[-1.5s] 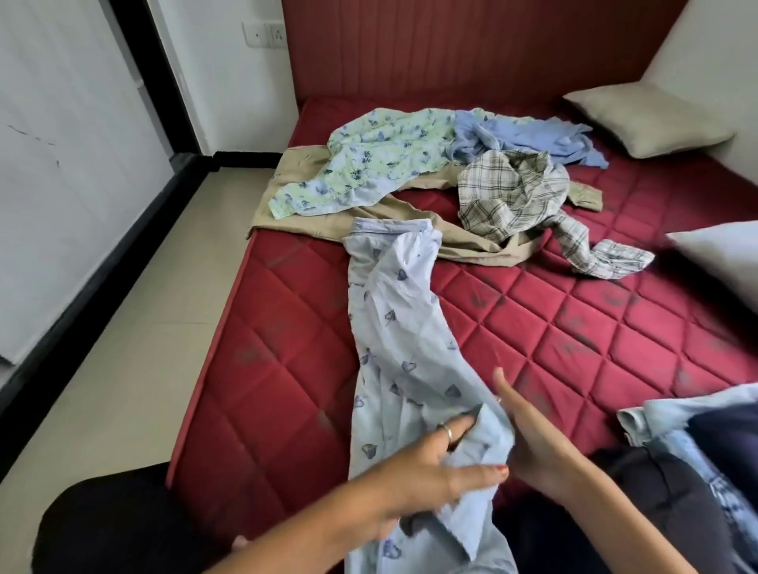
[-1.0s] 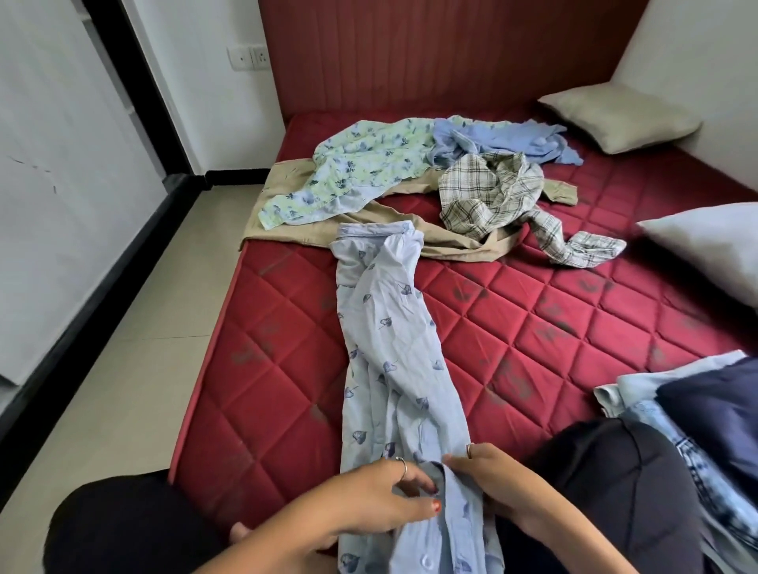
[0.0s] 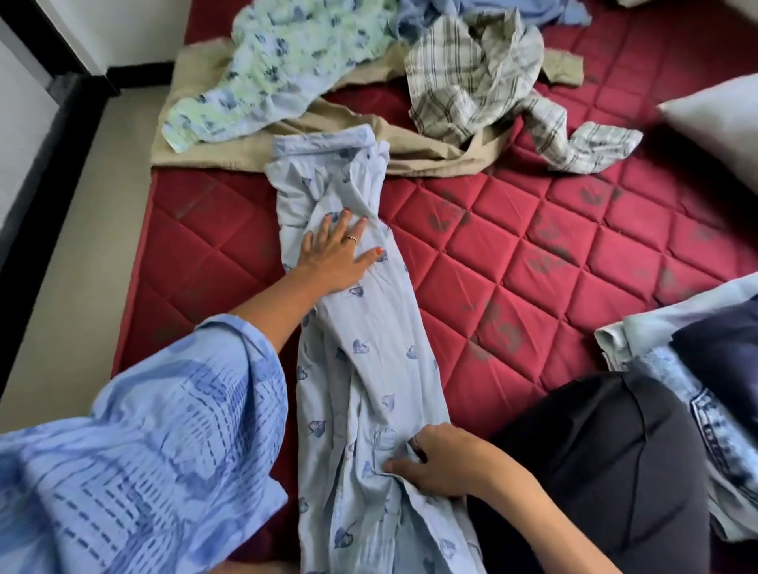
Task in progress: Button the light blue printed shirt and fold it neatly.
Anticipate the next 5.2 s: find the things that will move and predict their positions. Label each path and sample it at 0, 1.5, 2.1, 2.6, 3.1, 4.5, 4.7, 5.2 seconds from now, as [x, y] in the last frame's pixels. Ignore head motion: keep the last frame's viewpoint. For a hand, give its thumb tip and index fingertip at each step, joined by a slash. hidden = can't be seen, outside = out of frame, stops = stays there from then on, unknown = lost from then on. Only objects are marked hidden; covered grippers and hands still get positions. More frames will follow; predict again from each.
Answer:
light blue printed shirt: [365, 349] [369, 390] [368, 388] [364, 429] [353, 339] [360, 342] [365, 395] [364, 367]
left hand: [378, 247]/[361, 214] [345, 374]/[344, 331] [368, 384]/[366, 340] [392, 431]/[396, 371] [301, 368]/[314, 368] [341, 394]/[326, 404] [335, 454]/[334, 455] [280, 334]/[302, 330]
right hand: [383, 463]/[431, 467] outside/[334, 531] [399, 543]/[349, 520] outside [342, 231]/[351, 232] [394, 344]/[394, 304] [374, 345]/[371, 316] [417, 348]/[392, 349]

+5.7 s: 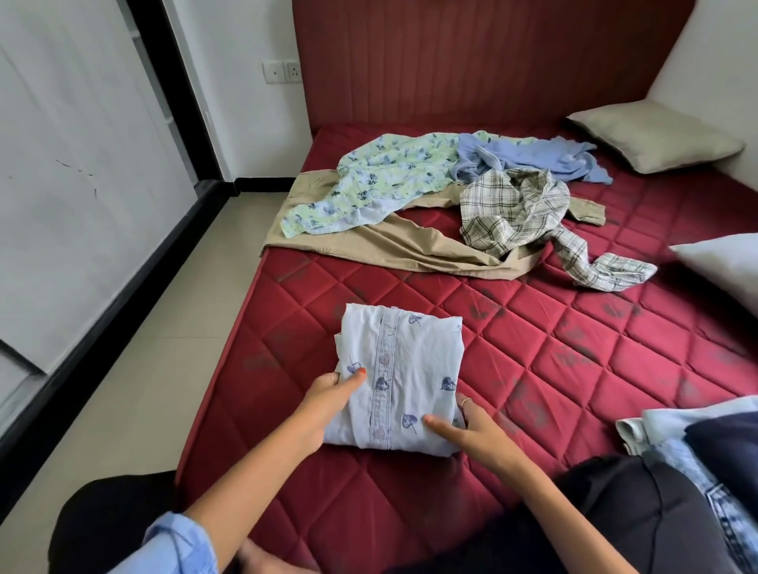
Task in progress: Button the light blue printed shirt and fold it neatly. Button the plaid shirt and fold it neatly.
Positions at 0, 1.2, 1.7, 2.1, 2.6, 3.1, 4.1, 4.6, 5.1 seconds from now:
light blue printed shirt: [398, 379] [390, 351] [505, 363] [629, 404] outside hidden outside outside hidden
left hand: [365, 371]/[362, 391] [363, 347]/[371, 357] [353, 366]/[364, 373] [429, 371]/[439, 385] [546, 381]/[558, 402] [691, 434]/[703, 466] [733, 438]/[744, 466] [648, 343]/[658, 363] [581, 189]/[588, 203]
right hand: [420, 418]/[425, 405] [404, 390]/[406, 363] [527, 314]/[534, 308] [673, 367]/[660, 352] outside unknown

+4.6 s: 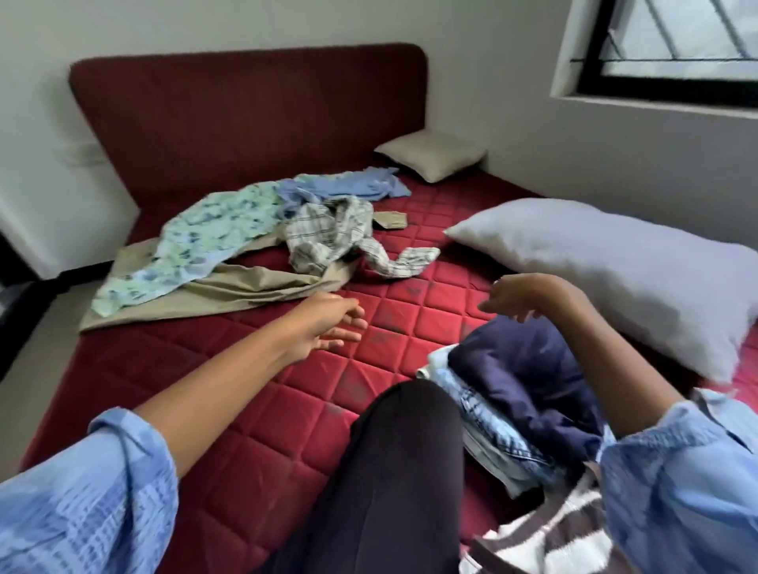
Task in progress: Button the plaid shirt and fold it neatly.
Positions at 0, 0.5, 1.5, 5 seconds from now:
left hand: [356, 302]/[363, 314] [238, 207]/[246, 215] [184, 260]/[184, 269] unknown
right hand: [482, 307]/[509, 320] [363, 265]/[379, 275] [298, 306]/[310, 310] unknown

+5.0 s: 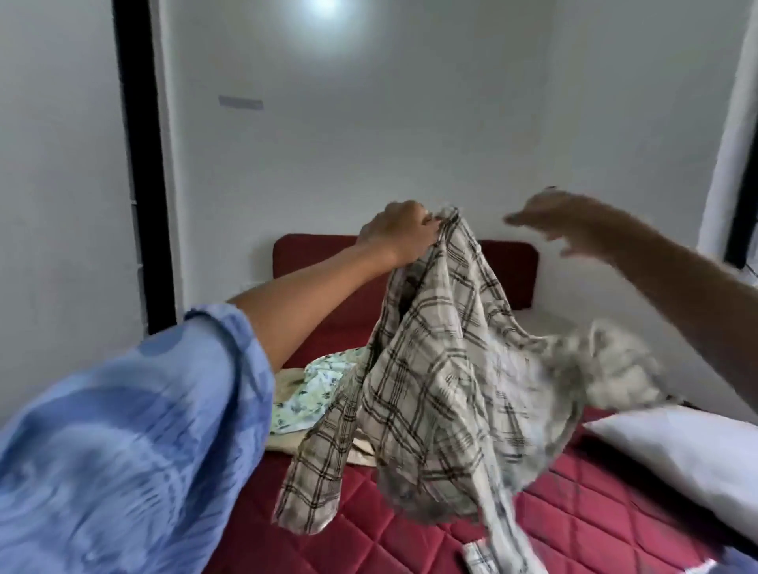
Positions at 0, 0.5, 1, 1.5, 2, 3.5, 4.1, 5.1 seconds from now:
plaid shirt: hidden [444, 378] [443, 339] [435, 326] [459, 306] [318, 336] [452, 266] [449, 325]

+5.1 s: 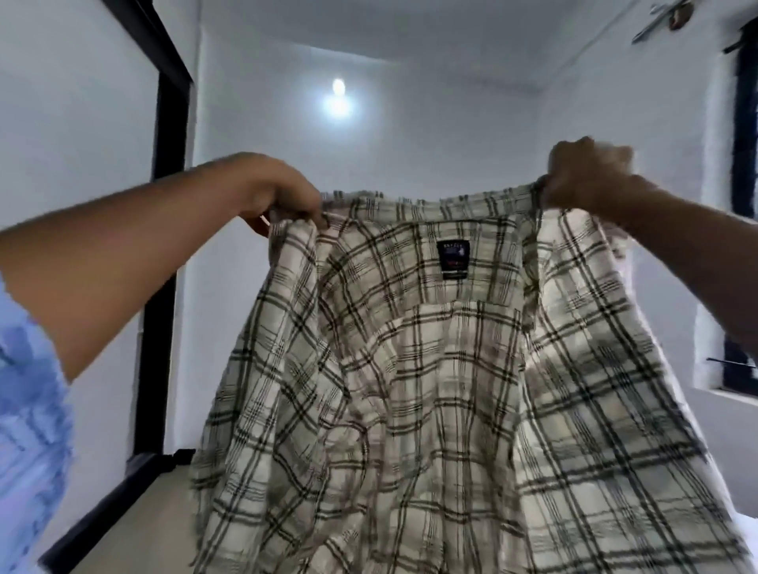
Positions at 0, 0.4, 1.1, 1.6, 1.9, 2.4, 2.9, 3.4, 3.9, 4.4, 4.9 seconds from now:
plaid shirt: [450, 414] [442, 441] [392, 384] [369, 325] [395, 247] [402, 337] outside outside outside outside outside
left hand: [321, 230]/[308, 226] [338, 249]/[339, 256] [363, 187]/[333, 190] [355, 52]/[336, 59] outside [391, 150]/[334, 186] [350, 550]/outside outside outside outside outside
right hand: [550, 200]/[561, 193] [508, 318]/[530, 300] [476, 199]/[464, 194] [472, 101]/[471, 103] outside [445, 116]/[458, 134] [401, 539]/[412, 517] outside outside outside outside

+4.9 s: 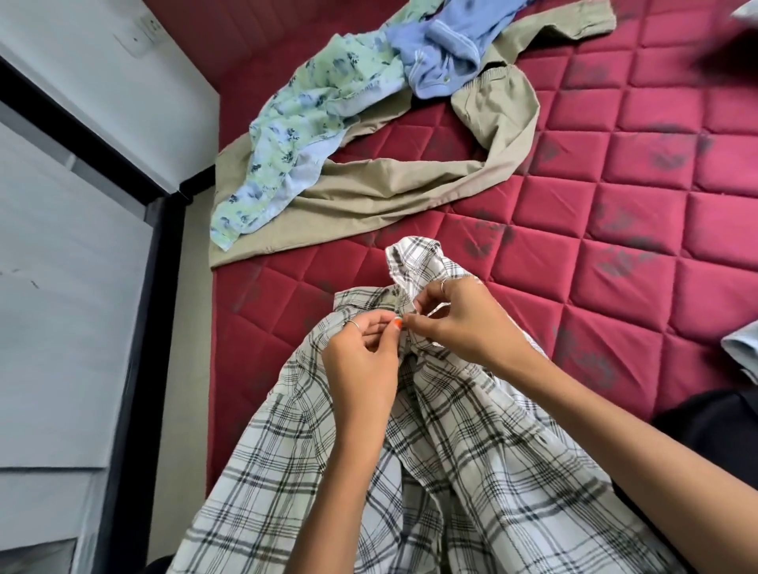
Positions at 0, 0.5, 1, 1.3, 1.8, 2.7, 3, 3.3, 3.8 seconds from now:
plaid shirt: [415, 456] [427, 458] [425, 459] [427, 458] [427, 453] [430, 449] [419, 433] [421, 434] [414, 433]
left hand: [393, 320]/[400, 316] [400, 309]/[408, 301] [392, 314]/[395, 303] [394, 302]/[401, 302] [393, 297]/[398, 303] [381, 288]/[374, 294] [367, 262]/[363, 266] [379, 268]/[381, 266] [359, 377]/[376, 355]
right hand: [399, 317]/[414, 320] [406, 313]/[412, 317] [414, 310]/[407, 318] [410, 315]/[410, 318] [407, 311]/[407, 312] [401, 303]/[406, 309] [399, 327]/[415, 320] [406, 327]/[419, 331] [422, 326]/[431, 324]

